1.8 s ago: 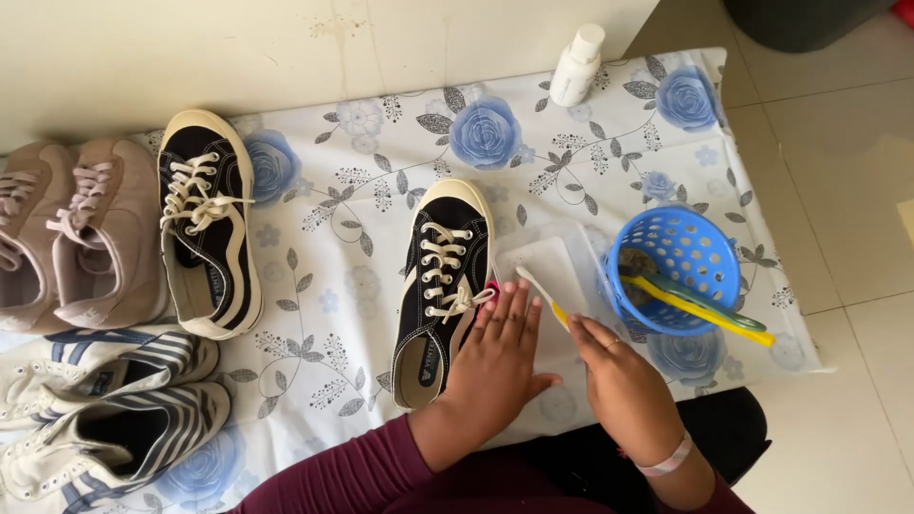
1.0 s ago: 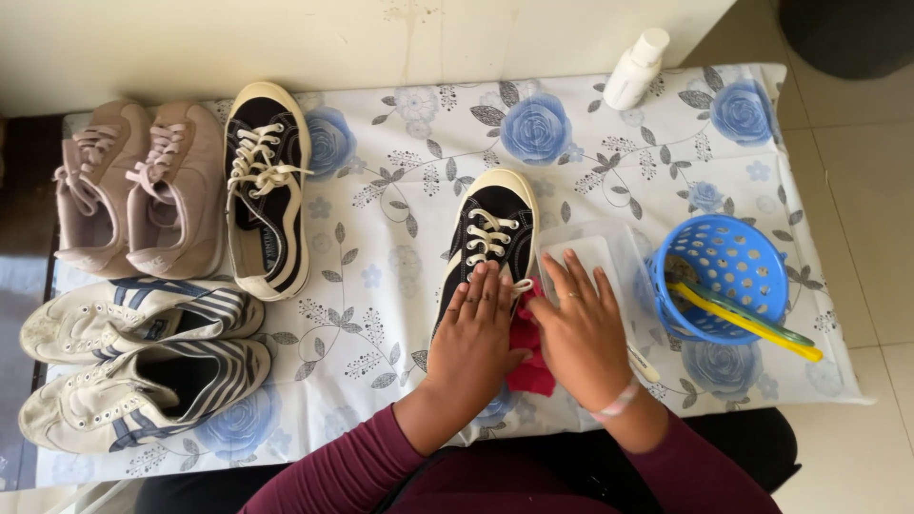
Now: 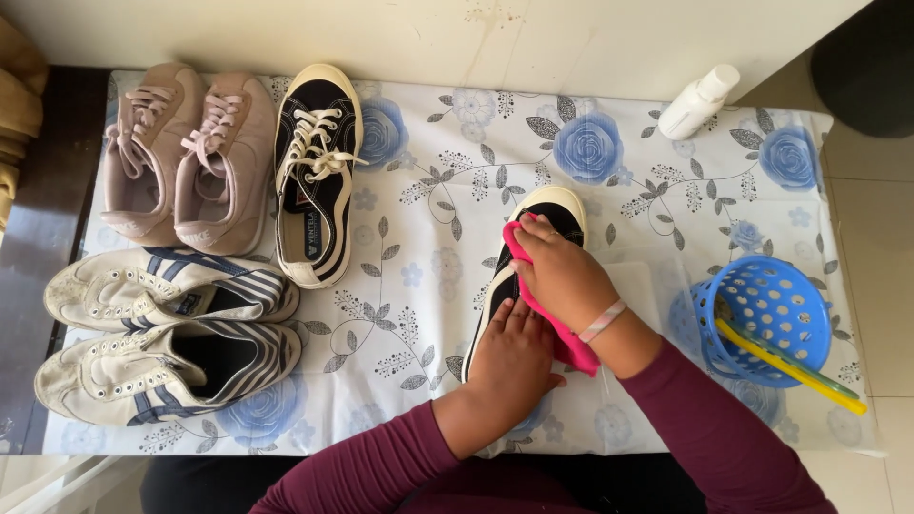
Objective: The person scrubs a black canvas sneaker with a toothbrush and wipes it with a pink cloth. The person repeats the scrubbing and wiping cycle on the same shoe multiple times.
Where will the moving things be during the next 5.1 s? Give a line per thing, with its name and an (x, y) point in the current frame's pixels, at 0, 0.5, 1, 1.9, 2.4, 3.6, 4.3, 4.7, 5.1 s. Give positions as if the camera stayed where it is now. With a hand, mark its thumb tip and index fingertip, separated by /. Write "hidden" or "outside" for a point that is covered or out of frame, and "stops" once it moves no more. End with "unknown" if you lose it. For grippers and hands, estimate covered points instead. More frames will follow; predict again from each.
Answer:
yellow and white toothbrush: hidden hidden hidden hidden hidden (640, 328) (656, 342) (651, 351) (656, 355)
pink cloth: (550, 311) (555, 313) (556, 301) (557, 306) (563, 322) (581, 305) stops
left hand: (562, 382)/(545, 322) (556, 383)/(543, 321) (553, 383)/(544, 317) (551, 382)/(546, 315) (554, 380)/(547, 314) (610, 416)/(612, 330) (641, 430)/(627, 334) (636, 410)/(607, 317) (633, 413)/(605, 319)
right hand: (517, 264)/(515, 234) (538, 246)/(518, 238) (549, 233)/(526, 217) (547, 247)/(523, 238) (547, 265)/(523, 261) (651, 376)/(637, 336) (687, 374)/(674, 341) (670, 390)/(661, 352) (677, 398)/(657, 350)

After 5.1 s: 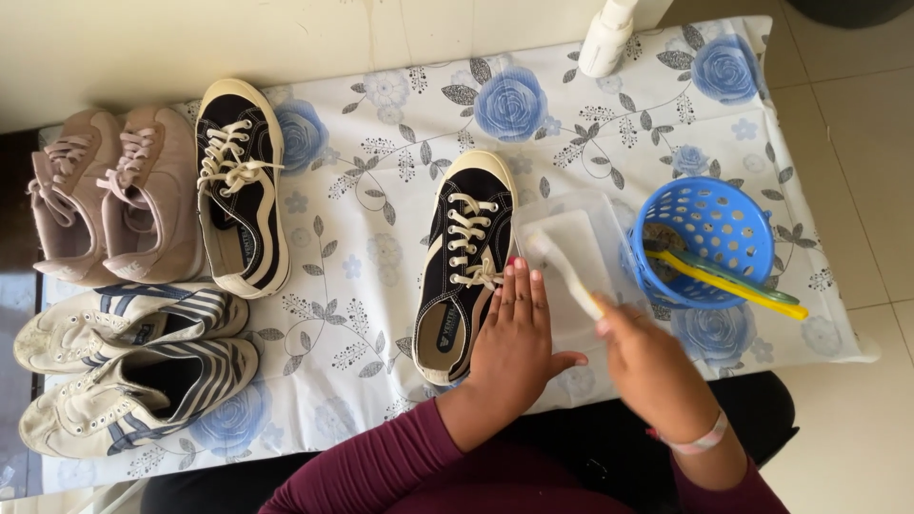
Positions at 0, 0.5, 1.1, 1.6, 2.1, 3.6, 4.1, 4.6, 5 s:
yellow and white toothbrush: (587, 298) (574, 304) (570, 295) (529, 299) (518, 290) (499, 245) (502, 245) (507, 249) (571, 270)
left hand: (584, 361)/(535, 273) (584, 360)/(535, 273) (582, 361)/(535, 272) (501, 315)/(424, 253) (500, 317)/(433, 259) (509, 330)/(449, 255) (505, 330)/(446, 255) (503, 330)/(445, 255) (508, 322)/(449, 250)
right hand: (616, 338)/(590, 293) (599, 348)/(583, 301) (594, 339)/(582, 292) (560, 329)/(548, 290) (552, 313)/(536, 283) (527, 268)/(510, 249) (530, 267)/(516, 246) (538, 263)/(523, 248) (601, 287)/(590, 271)

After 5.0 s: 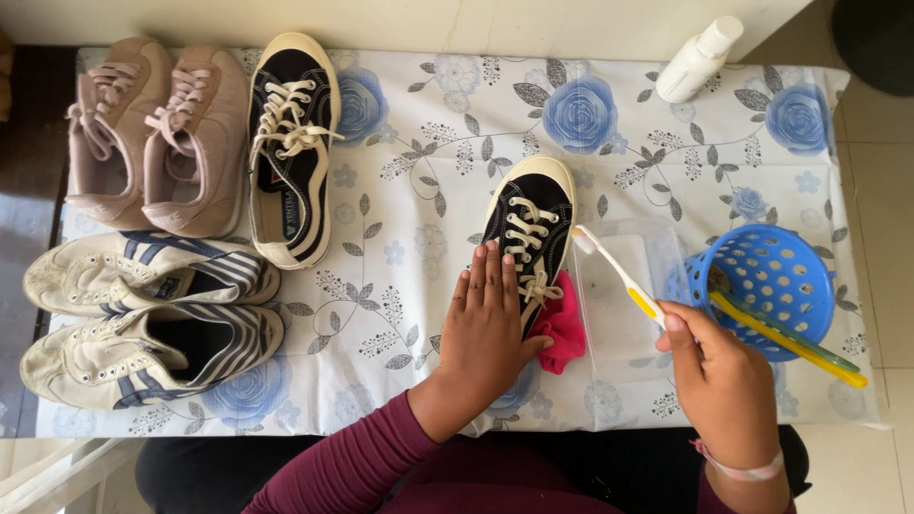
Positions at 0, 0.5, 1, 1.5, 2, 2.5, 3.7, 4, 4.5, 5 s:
yellow and white toothbrush: (640, 300) (659, 334) (674, 345) (688, 354) (688, 355) (691, 355) (674, 333) (671, 349) (665, 354) (677, 337)
left hand: (552, 338)/(508, 256) (603, 349)/(585, 271) (600, 311)/(605, 274) (615, 275)/(604, 289) (617, 269)/(603, 285) (613, 269)/(605, 280) (584, 295)/(597, 263) (558, 280)/(576, 242) (561, 300)/(571, 241) (562, 301)/(568, 242)
right hand: (673, 324)/(658, 304) (681, 362)/(679, 343) (709, 373)/(700, 350) (724, 383)/(715, 356) (720, 384)/(713, 359) (725, 385)/(718, 357) (696, 370)/(695, 345) (687, 379)/(688, 343) (686, 387)/(680, 351) (697, 378)/(694, 343)

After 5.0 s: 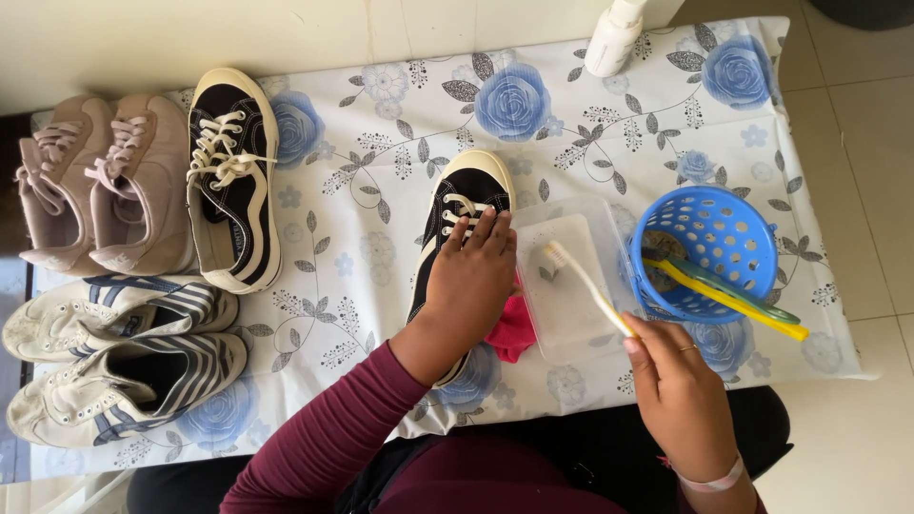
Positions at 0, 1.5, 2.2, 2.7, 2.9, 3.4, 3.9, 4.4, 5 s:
yellow and white toothbrush: (610, 311) (582, 315) (585, 288) (529, 222) (512, 225) (505, 225) (503, 217) (489, 222) (472, 231)
left hand: (512, 289)/(508, 231) (485, 296)/(490, 252) (503, 321)/(481, 247) (501, 318)/(477, 253) (495, 334)/(466, 268) (502, 344)/(461, 273) stops
right hand: (631, 349)/(627, 315) (599, 347)/(592, 311) (606, 325)/(599, 291) (560, 252)/(548, 220) (549, 256)/(531, 220) (546, 253)/(524, 224) (543, 244)/(522, 216) (524, 253)/(505, 224) (540, 257)/(480, 231)

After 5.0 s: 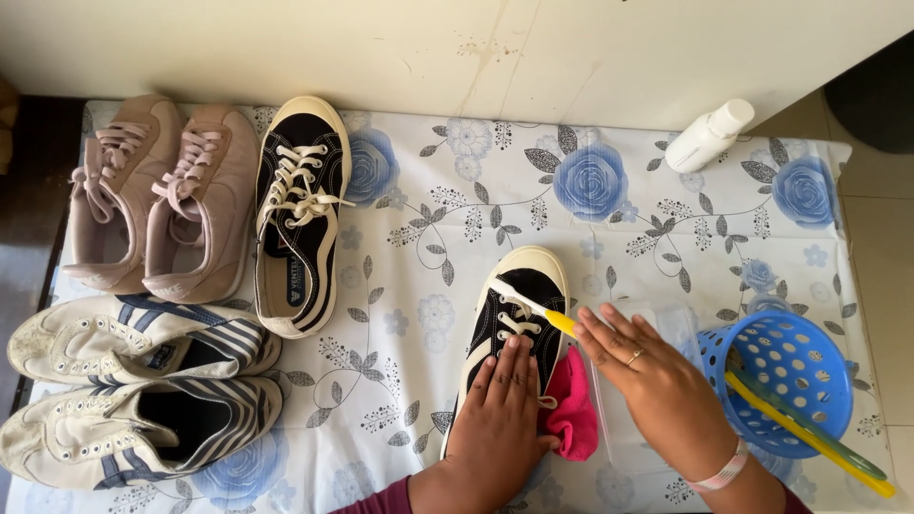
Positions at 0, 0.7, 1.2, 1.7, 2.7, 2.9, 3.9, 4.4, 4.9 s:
yellow and white toothbrush: (560, 321) (547, 312) (558, 307) (574, 300) (569, 292) (553, 306) (585, 288) stops
right hand: (628, 361)/(576, 327) (617, 346)/(561, 320) (614, 348)/(570, 320) (642, 350)/(589, 311) (620, 332)/(579, 307) (610, 342)/(567, 316) (667, 318)/(605, 292) (661, 319)/(605, 292) (661, 325)/(605, 300)

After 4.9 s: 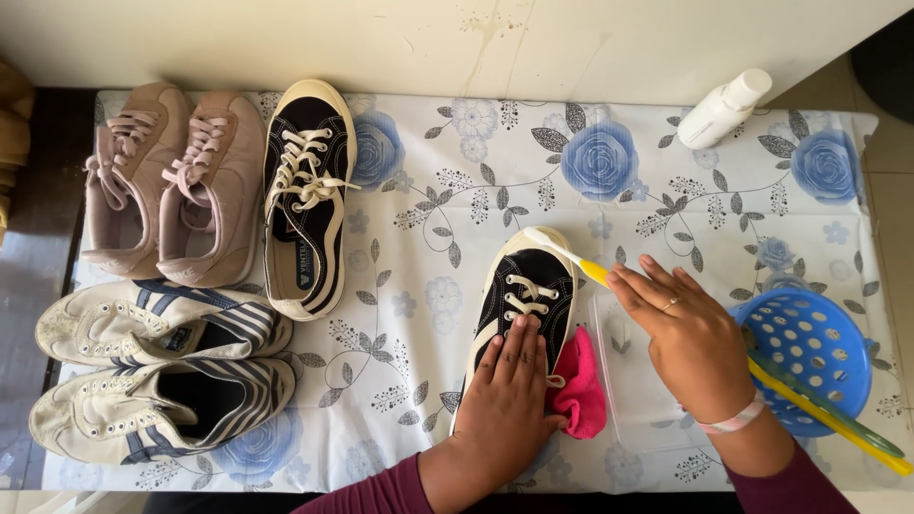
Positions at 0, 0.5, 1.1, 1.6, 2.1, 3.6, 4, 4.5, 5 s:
yellow and white toothbrush: (594, 271) (599, 271) (611, 281) (602, 274) (595, 265) (585, 232) (579, 236) (605, 261) (606, 283)
right hand: (669, 304)/(612, 279) (688, 311)/(617, 278) (697, 319)/(629, 286) (689, 315)/(620, 281) (686, 290)/(610, 269) (673, 208)/(600, 225) (668, 225)/(599, 232) (693, 277)/(623, 262) (688, 327)/(623, 291)

